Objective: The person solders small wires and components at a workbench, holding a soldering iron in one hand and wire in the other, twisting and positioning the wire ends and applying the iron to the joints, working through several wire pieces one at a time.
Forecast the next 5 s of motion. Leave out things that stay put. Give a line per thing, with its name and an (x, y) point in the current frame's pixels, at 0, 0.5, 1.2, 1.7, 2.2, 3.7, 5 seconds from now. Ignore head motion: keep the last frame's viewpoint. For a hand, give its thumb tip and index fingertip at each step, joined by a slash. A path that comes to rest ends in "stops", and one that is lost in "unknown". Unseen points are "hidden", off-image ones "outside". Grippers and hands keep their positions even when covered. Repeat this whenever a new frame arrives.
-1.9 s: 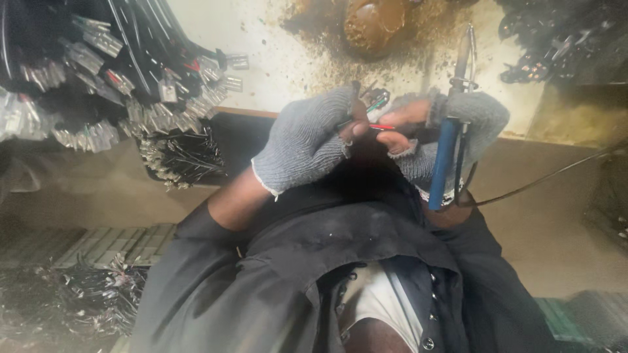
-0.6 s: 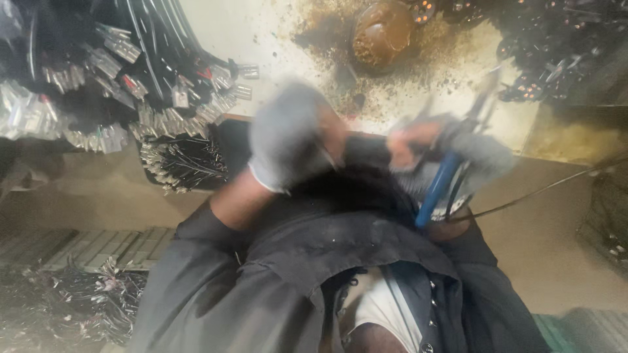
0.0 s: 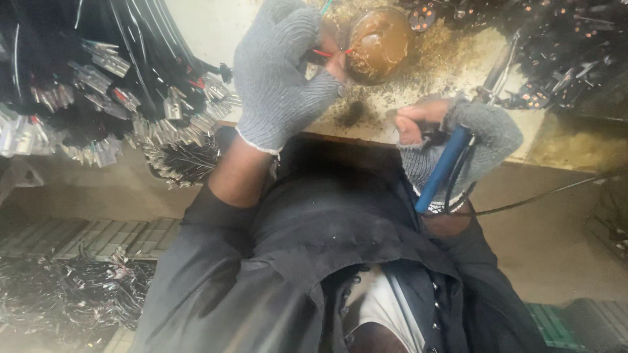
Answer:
blue-handled soldering iron: (463, 130) (446, 145) (409, 144) (410, 142) (411, 142) (399, 185) (490, 161)
red and green wire cable with round socket: (326, 47) (323, 133) (357, 114) (363, 113) stops
left hand: (338, 57)/(323, 52) (338, 162)/(325, 146) (354, 123)/(346, 121) (362, 120)/(351, 119) (366, 124)/(350, 120) (363, 125)/(358, 117) (357, 120)/(354, 115)
right hand: (397, 114)/(408, 118) (381, 136)/(403, 115) (373, 121)/(379, 110) (371, 126)/(381, 110) (368, 147)/(384, 112) (384, 176)/(389, 160) (450, 163)/(473, 132)

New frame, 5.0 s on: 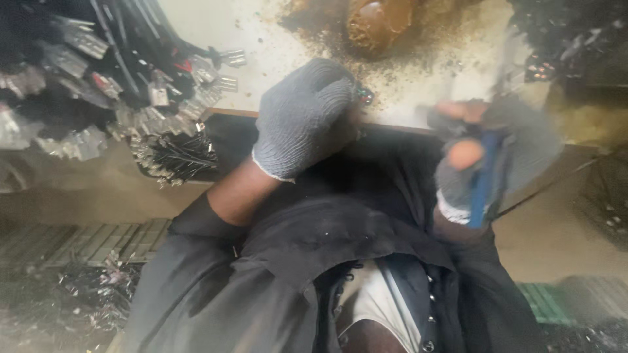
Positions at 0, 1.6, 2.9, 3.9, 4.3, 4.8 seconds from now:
blue-handled soldering iron: (494, 139) (426, 164) (501, 135) (461, 145) (450, 166) (457, 146)
black cable with red and green wires: hidden hidden (390, 149) (374, 145) (371, 136) (371, 138)
left hand: (354, 103)/(351, 98) (437, 133)/(428, 126) (315, 169)/(342, 143) (362, 150)/(362, 141) (360, 133)/(357, 124) (354, 156)/(359, 149)
right hand: (453, 143)/(475, 110) (407, 84)/(435, 72) (402, 134)/(410, 131) (389, 145)/(395, 138) (391, 142)/(396, 135) (382, 145)/(396, 134)

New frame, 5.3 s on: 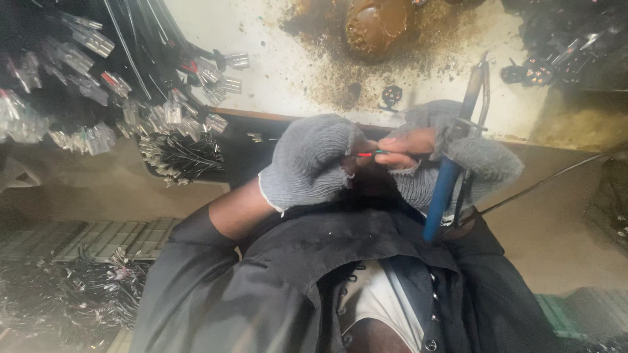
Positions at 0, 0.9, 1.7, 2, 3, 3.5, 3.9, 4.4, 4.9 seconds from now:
blue-handled soldering iron: (454, 155) (454, 124) (440, 138) (414, 170) (407, 178) (401, 180) (405, 177) (409, 177) (420, 171)
black cable with red and green wires: (365, 154) (324, 57) (346, 132) (349, 132) (356, 132) (357, 129) stops
round black socket: (391, 95) (393, 97) (365, 107) stops
left hand: (361, 161)/(366, 149) (341, 59)/(330, 57) (355, 123)/(341, 123) (355, 127)/(340, 121) (353, 134)/(346, 121) (354, 130)/(343, 116) (350, 131)/(346, 114) stops
right hand: (384, 146)/(393, 141) (415, 99)/(417, 92) (379, 156)/(394, 118) (379, 170)/(388, 144) (388, 165)/(396, 166) (381, 167)/(390, 171) (385, 170)/(394, 166) (390, 162)/(395, 160) (389, 163)/(402, 156)

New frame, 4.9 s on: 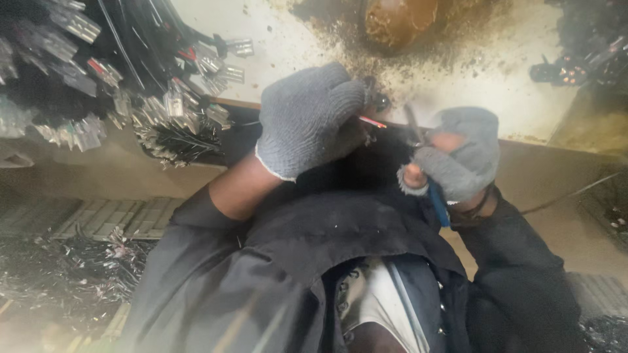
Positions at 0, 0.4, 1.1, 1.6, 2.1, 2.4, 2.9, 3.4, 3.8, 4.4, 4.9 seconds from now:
blue-handled soldering iron: (429, 169) (441, 127) (445, 119) (450, 121) (464, 127) (448, 130) (446, 130) (503, 100) (476, 101) (470, 97) (481, 102)
black cable with red and green wires: (369, 121) (365, 116) (371, 117) (369, 113) (360, 115) (357, 117) (358, 117) (327, 23) (334, 18) (337, 12) (342, 85)
round black socket: (380, 102) (380, 102) (378, 98) (380, 109) (384, 97) (386, 89) (381, 80) hidden hidden hidden hidden
left hand: (356, 119)/(352, 107) (356, 111)/(354, 108) (368, 111)/(358, 105) (371, 116)/(371, 92) (366, 128)/(359, 114) (366, 130)/(356, 114) (362, 126)/(355, 115) (344, 35)/(330, 34) (358, 25)/(342, 23) (360, 13)/(340, 13) (363, 80)/(334, 85)
right hand: (397, 159)/(411, 152) (400, 116)/(405, 120) (372, 129)/(388, 110) (384, 115)/(391, 111) (388, 120)/(391, 123) (379, 122)/(389, 117) (378, 121)/(389, 119) (423, 87)/(443, 84) (410, 104)/(414, 109) (406, 90)/(424, 86) (407, 96)/(431, 78)

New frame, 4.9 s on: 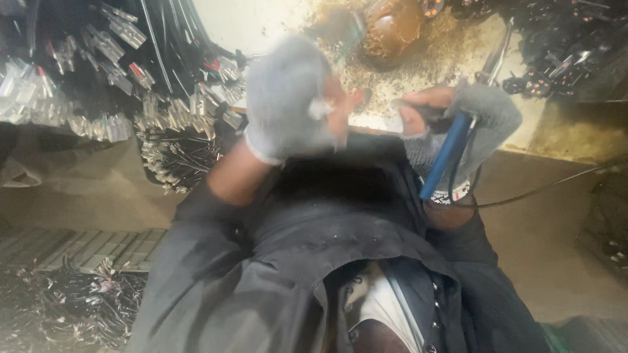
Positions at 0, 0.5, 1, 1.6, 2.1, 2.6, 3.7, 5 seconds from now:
blue-handled soldering iron: (465, 116) (456, 140) (426, 140) (411, 136) (407, 138) (416, 178) (413, 182) (447, 153)
black cable with red and green wires: (343, 96) (367, 144) (358, 168) (364, 111) (364, 112) (364, 114) stops
round black socket: hidden (394, 126) (379, 129) (372, 112) stops
left hand: (361, 93)/(336, 96) (369, 167)/(358, 155) (361, 185)/(347, 173) (363, 115)/(351, 116) (361, 124)/(359, 121) (360, 118)/(348, 121) (361, 118)/(349, 118) (359, 123)/(348, 121)
right hand: (401, 112)/(421, 97) (391, 141)/(405, 117) (373, 127)/(386, 126) (370, 120)/(381, 105) (379, 122)/(380, 108) (385, 177)/(395, 151) (392, 166)/(395, 156) (410, 143)/(415, 138)

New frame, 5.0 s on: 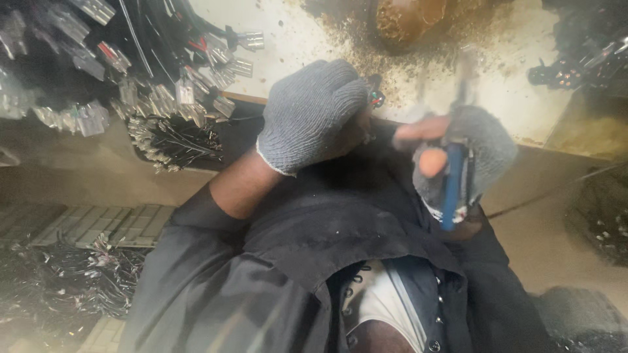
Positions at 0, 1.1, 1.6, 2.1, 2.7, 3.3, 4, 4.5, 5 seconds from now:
blue-handled soldering iron: (457, 145) (428, 128) (428, 117) (454, 160) (503, 121) (473, 125) (462, 124) (445, 132) (425, 158)
black cable with red and green wires: (373, 100) (373, 93) (335, 102) hidden hidden hidden hidden hidden hidden
small black socket piece: hidden hidden hidden hidden hidden (393, 105) (382, 118) (362, 85) (379, 84)
left hand: (362, 108)/(351, 106) (367, 103)/(351, 102) (293, 135)/(298, 104) unknown
right hand: (418, 133)/(423, 127) (384, 104)/(386, 90) (386, 104)/(398, 90) (408, 109)/(455, 82) (456, 101)/(478, 90) (409, 118)/(425, 112) (389, 122)/(398, 110) (402, 123)/(406, 113) (401, 145)/(406, 129)

